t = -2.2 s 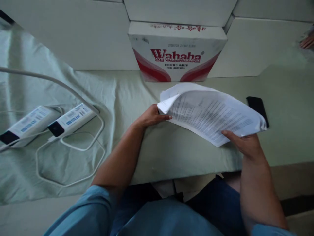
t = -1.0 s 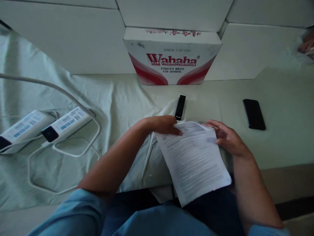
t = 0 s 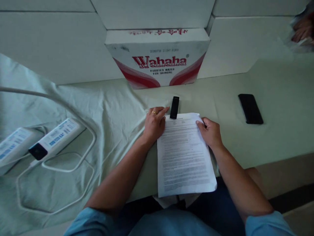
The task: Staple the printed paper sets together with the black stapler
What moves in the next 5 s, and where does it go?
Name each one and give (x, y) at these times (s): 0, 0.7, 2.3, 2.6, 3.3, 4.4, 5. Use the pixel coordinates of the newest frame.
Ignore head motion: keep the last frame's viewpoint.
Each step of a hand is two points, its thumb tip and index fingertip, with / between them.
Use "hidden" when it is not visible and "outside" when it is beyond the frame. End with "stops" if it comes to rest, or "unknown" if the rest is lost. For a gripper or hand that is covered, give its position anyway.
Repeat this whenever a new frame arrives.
stack of printed paper sheets: (184, 154) (186, 156) (181, 140) (189, 135) (186, 139) (185, 139) (183, 139)
black stapler: (175, 107) (176, 107) (174, 99) stops
left hand: (163, 117)/(169, 109) (170, 119)/(179, 116) (162, 117)/(162, 117) unknown
right hand: (197, 121)/(199, 128) (198, 123)/(200, 129) (203, 121)/(205, 121) (218, 114)/(219, 117) (207, 118)/(208, 122) (207, 117)/(208, 121) (245, 110)/(252, 104)

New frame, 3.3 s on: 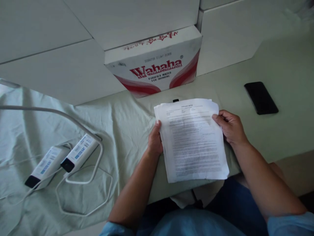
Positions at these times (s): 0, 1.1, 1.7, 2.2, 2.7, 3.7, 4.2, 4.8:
black smartphone: (261, 98) (261, 98) (261, 98) (258, 97) (254, 98) (258, 101) stops
left hand: (160, 120)/(169, 119) (161, 120)/(167, 118) (167, 123)/(167, 120) (168, 123)/(168, 121) (169, 123)/(169, 122) (167, 121)/(169, 124) (164, 120)/(171, 126) (163, 120)/(172, 128)
right hand: (211, 116)/(213, 119) (211, 115)/(213, 119) (253, 101)/(261, 93) (246, 101)/(273, 89) (243, 104)/(263, 97) (210, 119)/(213, 121) (220, 117)/(222, 119) (210, 121)/(214, 123)

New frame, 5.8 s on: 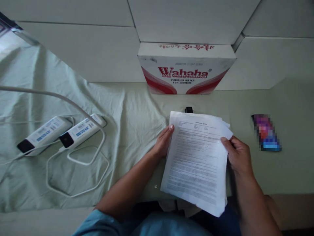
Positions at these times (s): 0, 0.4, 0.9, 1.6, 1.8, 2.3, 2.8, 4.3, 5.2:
stack of printed paper sheets: (196, 161) (195, 160) (198, 154) (195, 156) (195, 146) (193, 118) (209, 149) (201, 172) (197, 168)
black stapler: (189, 110) (189, 110) (189, 110) (189, 110) (189, 110) (189, 110) (189, 110) (189, 110) (190, 119)
left hand: (174, 125)/(179, 128) (174, 126)/(179, 128) (173, 125)/(178, 128) (179, 129)/(182, 132) (169, 123)/(173, 125) (159, 120)/(162, 115) (166, 136)/(167, 132) (184, 138)/(182, 142) (177, 130)/(195, 123)
right hand: (221, 138)/(219, 137) (220, 137)/(218, 137) (229, 136)/(229, 137) (223, 137)/(224, 137) (221, 140)/(223, 128) (215, 146)/(215, 139) (232, 156)/(228, 151) (213, 136)/(216, 143) (214, 134)/(214, 141)

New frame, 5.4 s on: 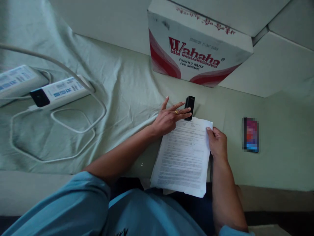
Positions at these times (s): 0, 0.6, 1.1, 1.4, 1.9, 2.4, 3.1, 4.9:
stack of printed paper sheets: (184, 156) (193, 148) (188, 138) (195, 138) (190, 140) (189, 140) (191, 139) (203, 125)
black stapler: (189, 108) (194, 101) stops
left hand: (172, 118)/(192, 115) (176, 103)/(180, 114) (179, 106)/(179, 109) (173, 100)/(178, 105) (175, 104)/(183, 110) (177, 105)/(181, 110) (175, 103)/(182, 111) (166, 119)/(166, 115)
right hand: (206, 128)/(204, 133) (221, 131)/(219, 129) (212, 131)/(214, 126) (228, 130)/(226, 128) (218, 130)/(215, 131) (217, 130)/(213, 131) (221, 129)/(218, 131) (217, 143)/(223, 137)

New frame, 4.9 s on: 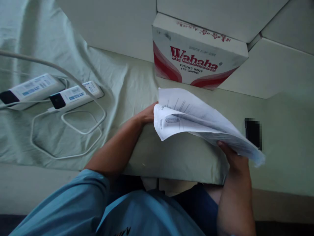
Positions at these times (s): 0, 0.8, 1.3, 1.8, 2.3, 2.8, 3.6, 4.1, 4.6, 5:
stack of printed paper sheets: (204, 125) (191, 153) (189, 160) (184, 162) (182, 157) (183, 158) (191, 152) (187, 142) (189, 140) (187, 142)
black stapler: (194, 100) (194, 100) (194, 100) (194, 100) (194, 100) (191, 110) (193, 104) stops
left hand: (168, 119)/(168, 115) (177, 130)/(164, 132) (173, 133)/(174, 132) (174, 128)/(171, 130) (174, 114)/(177, 115) (176, 117)/(192, 114) (175, 102)/(178, 114) (178, 104)/(171, 110) (171, 98)/(176, 105) (173, 100)/(179, 106)
right hand: (219, 142)/(224, 137) (234, 141)/(221, 129) (205, 131)/(204, 139) (208, 131)/(209, 139) (210, 129)/(211, 137) (210, 129)/(210, 136) (219, 130)/(217, 130) (212, 130)/(214, 130) (220, 129)/(220, 130) (215, 128)/(215, 129)

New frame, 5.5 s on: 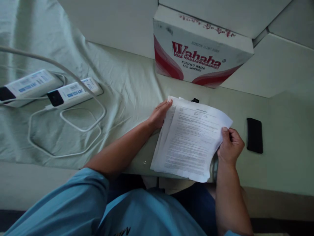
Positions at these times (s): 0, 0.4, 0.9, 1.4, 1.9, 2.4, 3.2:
stack of printed paper sheets: (190, 139) (188, 140) (186, 141) (187, 138) (186, 153) (172, 157) hidden
left hand: (174, 99)/(178, 104) (175, 98)/(181, 104) (181, 107)/(179, 113) (179, 104)/(178, 108) (176, 142)/(177, 137) (160, 141)/(159, 142) unknown
right hand: (223, 128)/(221, 130) (218, 128)/(216, 130) (217, 128)/(214, 130) (210, 129)/(212, 123) (204, 148)/(202, 141) (207, 147)/(207, 139) (210, 145)/(211, 136)

